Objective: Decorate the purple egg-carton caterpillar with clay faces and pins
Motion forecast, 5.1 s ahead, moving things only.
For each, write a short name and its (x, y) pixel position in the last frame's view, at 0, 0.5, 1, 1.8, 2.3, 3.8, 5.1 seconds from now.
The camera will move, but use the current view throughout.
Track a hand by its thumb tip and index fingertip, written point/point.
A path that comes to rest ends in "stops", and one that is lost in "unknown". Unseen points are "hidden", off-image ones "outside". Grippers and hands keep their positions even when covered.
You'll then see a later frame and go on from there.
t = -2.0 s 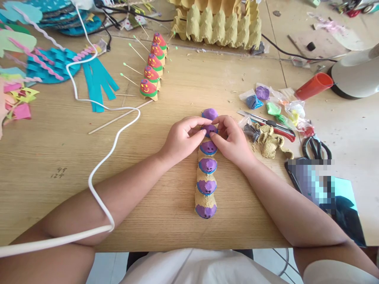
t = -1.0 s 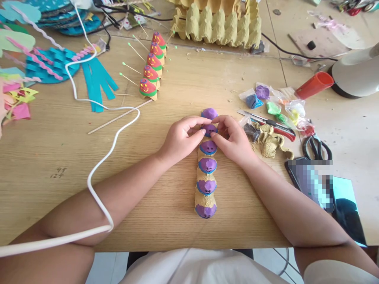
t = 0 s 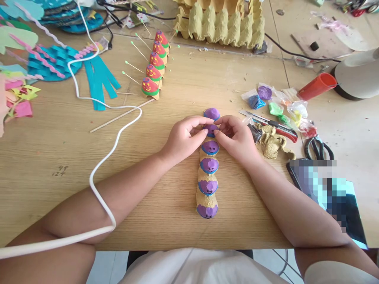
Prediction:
left hand: (207, 131)/(214, 122) (207, 131)/(214, 122) (207, 130)/(214, 122) (206, 130)/(214, 122) (205, 131)/(214, 122) (205, 130)/(213, 122) (201, 120)/(205, 115)
right hand: (214, 131)/(215, 126) (217, 132)/(215, 126) (219, 132)/(216, 125) (216, 133)/(214, 125) (217, 133)/(214, 125) (220, 134)/(212, 124) (261, 101)/(244, 112)

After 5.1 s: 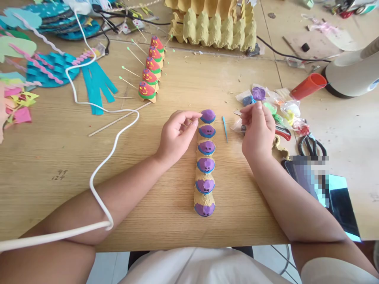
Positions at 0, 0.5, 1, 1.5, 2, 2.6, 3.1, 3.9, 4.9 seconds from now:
small plastic bag of black clay: hidden hidden (247, 129) (248, 127) (226, 129) (221, 134) (220, 135) (219, 126) (223, 128)
left hand: (197, 121)/(200, 117) (194, 123)/(199, 115) (194, 123)/(199, 115) (194, 123)/(199, 115) (204, 126)/(205, 125) (210, 133)/(210, 130) (208, 132)/(210, 132) (204, 125)/(206, 124) (213, 132)/(216, 123)
right hand: (252, 102)/(237, 113) (236, 119)/(231, 110) (238, 132)/(247, 123) (240, 125)/(247, 127) (217, 133)/(224, 127) (214, 138)/(216, 132) (212, 139)/(213, 133) (219, 130)/(217, 124) (223, 125)/(219, 128)

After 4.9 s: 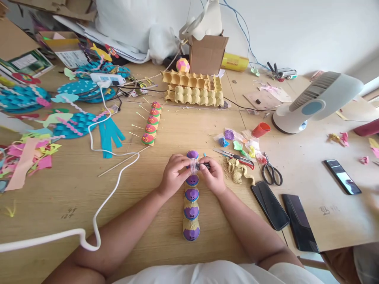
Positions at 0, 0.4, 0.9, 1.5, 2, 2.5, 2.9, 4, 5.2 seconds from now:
left hand: (194, 168)/(196, 163) (193, 167)/(194, 167) (191, 165)/(193, 165) (192, 164)/(191, 163) (190, 164)/(191, 163) (186, 160)/(188, 161) (189, 163)/(185, 157) (194, 168)/(189, 157) (194, 170)/(187, 159)

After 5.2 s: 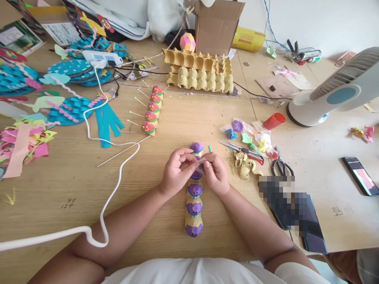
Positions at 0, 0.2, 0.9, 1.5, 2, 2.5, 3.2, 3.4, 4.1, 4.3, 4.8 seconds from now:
small plastic bag of black clay: (203, 163) (202, 164) (203, 163) (202, 163) (204, 165) (203, 160) (215, 136) (218, 129) stops
left hand: (199, 164)/(191, 152) (199, 164)/(192, 152) (198, 163)/(190, 150) (198, 163)/(189, 149) (198, 161)/(188, 150) (197, 161)/(189, 151) (191, 155)/(188, 154) (180, 151)/(193, 153) (179, 154)/(199, 163) (181, 154)/(201, 164) (177, 150)/(198, 162)

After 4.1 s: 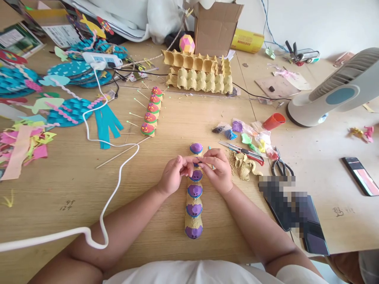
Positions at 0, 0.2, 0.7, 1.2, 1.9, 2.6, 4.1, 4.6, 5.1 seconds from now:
tiny piece of black clay: (198, 161) (200, 160) (199, 160) (195, 161) (191, 154) (203, 162) (191, 157) (201, 162) (199, 161)
left hand: (178, 155)/(199, 163) (181, 155)/(200, 164) (177, 151)/(198, 162) (195, 159)/(190, 161) (189, 155)/(189, 154) (200, 166)/(201, 162) (190, 157)/(197, 160) (199, 166)/(201, 162) (198, 164)/(199, 164)
right hand: (200, 163)/(197, 160) (202, 161)/(198, 161) (207, 157)/(203, 157) (205, 157)/(203, 160) (205, 154)/(204, 156) (202, 160)/(202, 173) (202, 157)/(202, 162) (199, 161)/(200, 170) (199, 162)/(199, 165)

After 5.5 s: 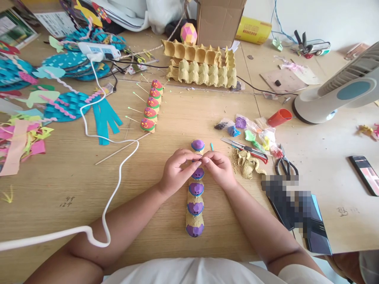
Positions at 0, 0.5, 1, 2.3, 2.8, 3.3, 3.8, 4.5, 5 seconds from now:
left hand: (200, 161)/(201, 159) (198, 160)/(201, 158) (200, 164)/(203, 159) (197, 158)/(198, 158) (197, 158)/(198, 159) (197, 158)/(199, 159) (196, 158)/(197, 159) (191, 155)/(197, 158) (195, 158)/(200, 158)

